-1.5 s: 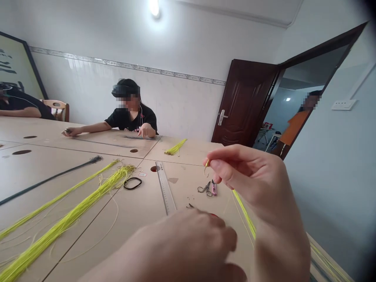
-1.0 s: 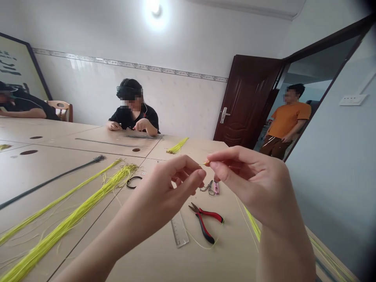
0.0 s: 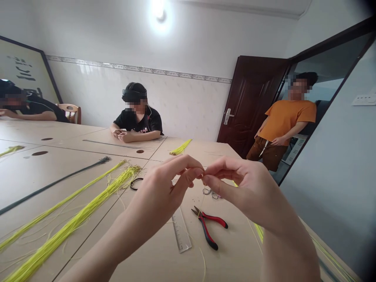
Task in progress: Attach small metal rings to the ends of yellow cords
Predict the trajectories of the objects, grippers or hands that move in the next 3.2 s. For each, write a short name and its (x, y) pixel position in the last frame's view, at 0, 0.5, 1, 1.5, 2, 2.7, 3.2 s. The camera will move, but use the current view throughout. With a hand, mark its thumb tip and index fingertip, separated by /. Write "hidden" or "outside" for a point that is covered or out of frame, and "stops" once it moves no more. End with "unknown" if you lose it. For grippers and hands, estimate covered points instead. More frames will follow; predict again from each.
left hand: (193, 171)/(199, 179) (197, 169)/(200, 181) (200, 168)/(202, 181) (204, 164)/(208, 184) (203, 172)/(206, 181) (198, 172)/(200, 182) (200, 167)/(201, 179)
right hand: (204, 177)/(201, 179) (203, 178)/(198, 182) (206, 182)/(210, 185) (209, 175)/(214, 179) (206, 172)/(213, 176) (203, 171)/(208, 177) (204, 176)/(211, 185)

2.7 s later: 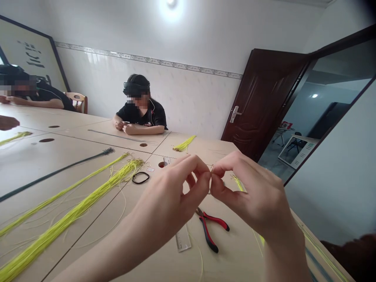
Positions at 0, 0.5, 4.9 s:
yellow cord with small metal hook: (210, 175) (211, 180) (191, 142)
left hand: (206, 175)/(207, 187) (209, 170)/(210, 184) (192, 147)/(201, 160)
right hand: (212, 175)/(217, 181) (212, 181)/(221, 192) unknown

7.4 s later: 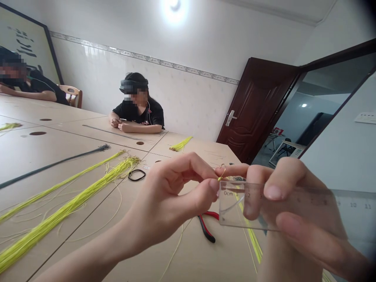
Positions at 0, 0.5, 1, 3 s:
yellow cord with small metal hook: (221, 179) (223, 184) (225, 187) (199, 174)
left hand: (220, 180)/(212, 196) (222, 185)/(220, 197) (222, 190)/(219, 203) (196, 168)/(193, 167)
right hand: (279, 209)/(288, 204) (285, 214)/(291, 206) (285, 218)/(296, 213) (198, 160)/(195, 171)

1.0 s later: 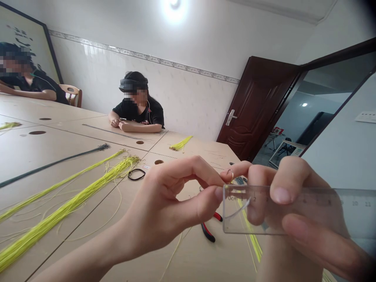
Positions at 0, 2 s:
yellow cord with small metal hook: (225, 186) (199, 173)
left hand: (222, 189)/(219, 202) (196, 167)/(193, 166)
right hand: (288, 218)/(299, 213) (198, 159)/(195, 170)

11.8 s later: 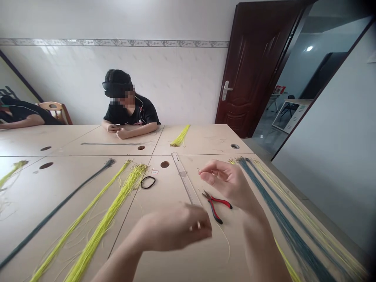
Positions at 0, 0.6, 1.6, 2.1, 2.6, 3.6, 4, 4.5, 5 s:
yellow cord with small metal hook: (201, 174) (194, 180) (191, 180) (193, 182) (195, 181) (197, 180) (203, 180) (200, 178) (198, 179)
left hand: (207, 221)/(208, 227) (188, 178)/(195, 176) (188, 175)/(187, 182) (190, 176)/(192, 180) (191, 173)/(195, 176) (198, 180)/(195, 189) (200, 181)/(200, 187) (198, 179)/(197, 187) (196, 181)/(194, 187)
right hand: (199, 175)/(199, 178) (196, 179)/(195, 181) (193, 181)/(191, 184) (195, 188)/(194, 189) (199, 184)/(198, 187) (200, 184)/(198, 186) (208, 171)/(210, 180) (205, 172)/(207, 182) (204, 174)/(204, 180)

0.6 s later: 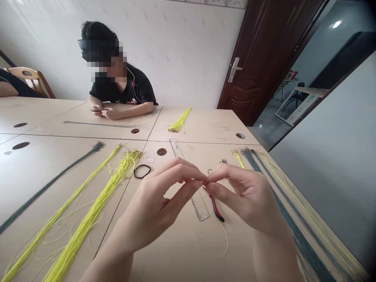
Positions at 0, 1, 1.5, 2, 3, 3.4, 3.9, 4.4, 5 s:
yellow cord with small metal hook: (204, 186) (200, 188) (205, 197) (210, 195) (211, 190) (220, 191) (215, 188) (214, 192) (215, 194)
left hand: (194, 184)/(205, 182) (196, 181)/(195, 192) (200, 185)/(205, 196) (204, 183)/(211, 187) (212, 190)/(206, 203) (215, 194)/(215, 202) (213, 190)/(212, 203) (210, 194)/(207, 205) (209, 195)/(206, 207)
right hand: (207, 185)/(204, 188) (203, 190)/(200, 195) (207, 204)/(207, 207) (214, 198)/(213, 206) (214, 196)/(213, 201) (229, 177)/(230, 191) (225, 180)/(226, 195) (225, 186)/(222, 193) (224, 187)/(226, 199)

